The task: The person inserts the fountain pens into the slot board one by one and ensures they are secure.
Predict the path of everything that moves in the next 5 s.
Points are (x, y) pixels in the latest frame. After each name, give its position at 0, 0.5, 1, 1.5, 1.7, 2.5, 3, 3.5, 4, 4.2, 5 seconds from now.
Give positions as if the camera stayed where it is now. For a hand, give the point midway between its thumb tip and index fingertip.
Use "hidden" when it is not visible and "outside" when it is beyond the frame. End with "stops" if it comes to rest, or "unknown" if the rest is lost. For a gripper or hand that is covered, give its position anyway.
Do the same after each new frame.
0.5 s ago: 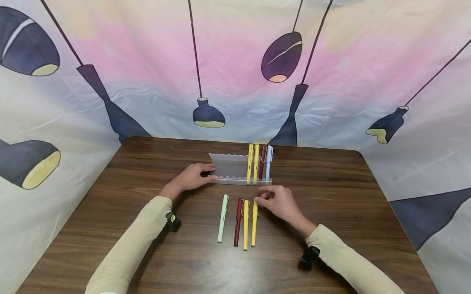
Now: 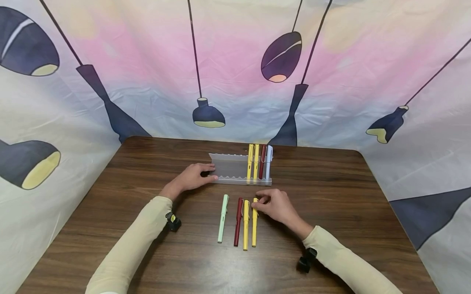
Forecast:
yellow fountain pen: (255, 222) (255, 222) (254, 222) (257, 222) (259, 220) (262, 202) (259, 194) (256, 179) (249, 166) (249, 164) (244, 161)
right hand: (248, 202) (247, 203) (247, 204) (248, 204) (249, 201) (253, 182) (252, 174) (249, 160) (243, 149) (242, 147) (238, 146)

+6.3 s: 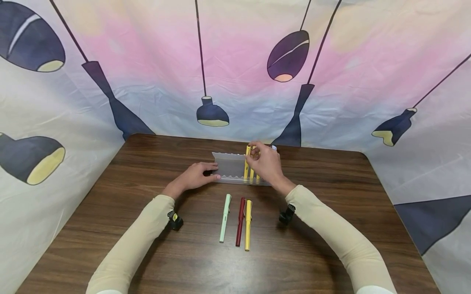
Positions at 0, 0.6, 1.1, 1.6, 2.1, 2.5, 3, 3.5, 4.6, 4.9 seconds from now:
right hand: (241, 151) (242, 150) (246, 149) (253, 163) (250, 182) (245, 195) (241, 203) (240, 204) (242, 205) (245, 202)

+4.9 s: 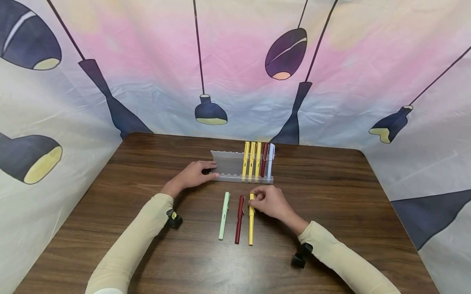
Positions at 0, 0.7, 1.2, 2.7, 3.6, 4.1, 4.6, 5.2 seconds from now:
yellow fountain pen: (252, 219) (252, 221) (252, 221) (256, 193) (248, 169) (243, 160) stops
right hand: (244, 200) (245, 202) (243, 202) (249, 174) (242, 152) (237, 144) (235, 144) (234, 147)

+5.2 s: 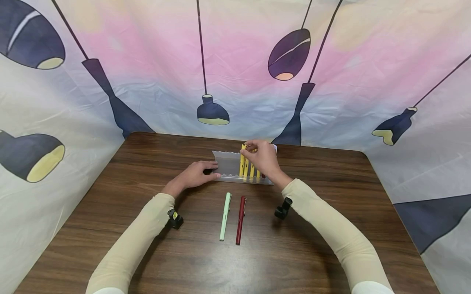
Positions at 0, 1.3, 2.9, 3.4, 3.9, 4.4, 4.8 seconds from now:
right hand: (236, 148) (235, 146) (243, 180) (239, 194) (235, 199) (233, 200) (232, 201)

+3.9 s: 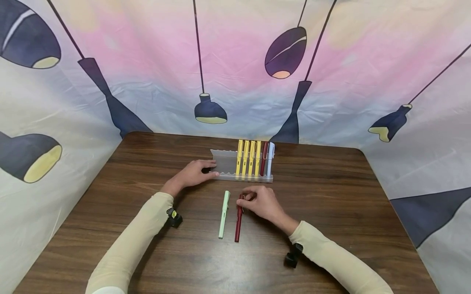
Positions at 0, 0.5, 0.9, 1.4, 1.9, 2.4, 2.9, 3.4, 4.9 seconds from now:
dark red fountain pen: (239, 218) (239, 218) (239, 218) (241, 216) (243, 208) (243, 195) (241, 180) (240, 166) (234, 158)
right hand: (234, 198) (231, 198) (230, 200) (231, 198) (234, 189) (234, 175) (233, 161) (234, 148) (227, 145)

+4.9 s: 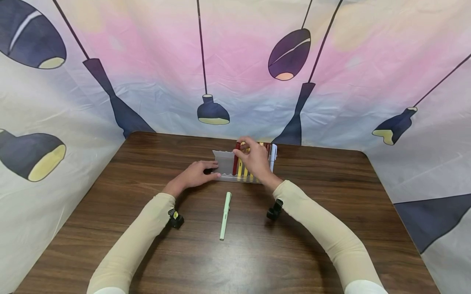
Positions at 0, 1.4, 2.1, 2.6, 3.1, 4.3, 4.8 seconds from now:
right hand: (229, 146) (228, 146) (230, 146) (233, 162) (228, 184) (218, 195) (218, 196)

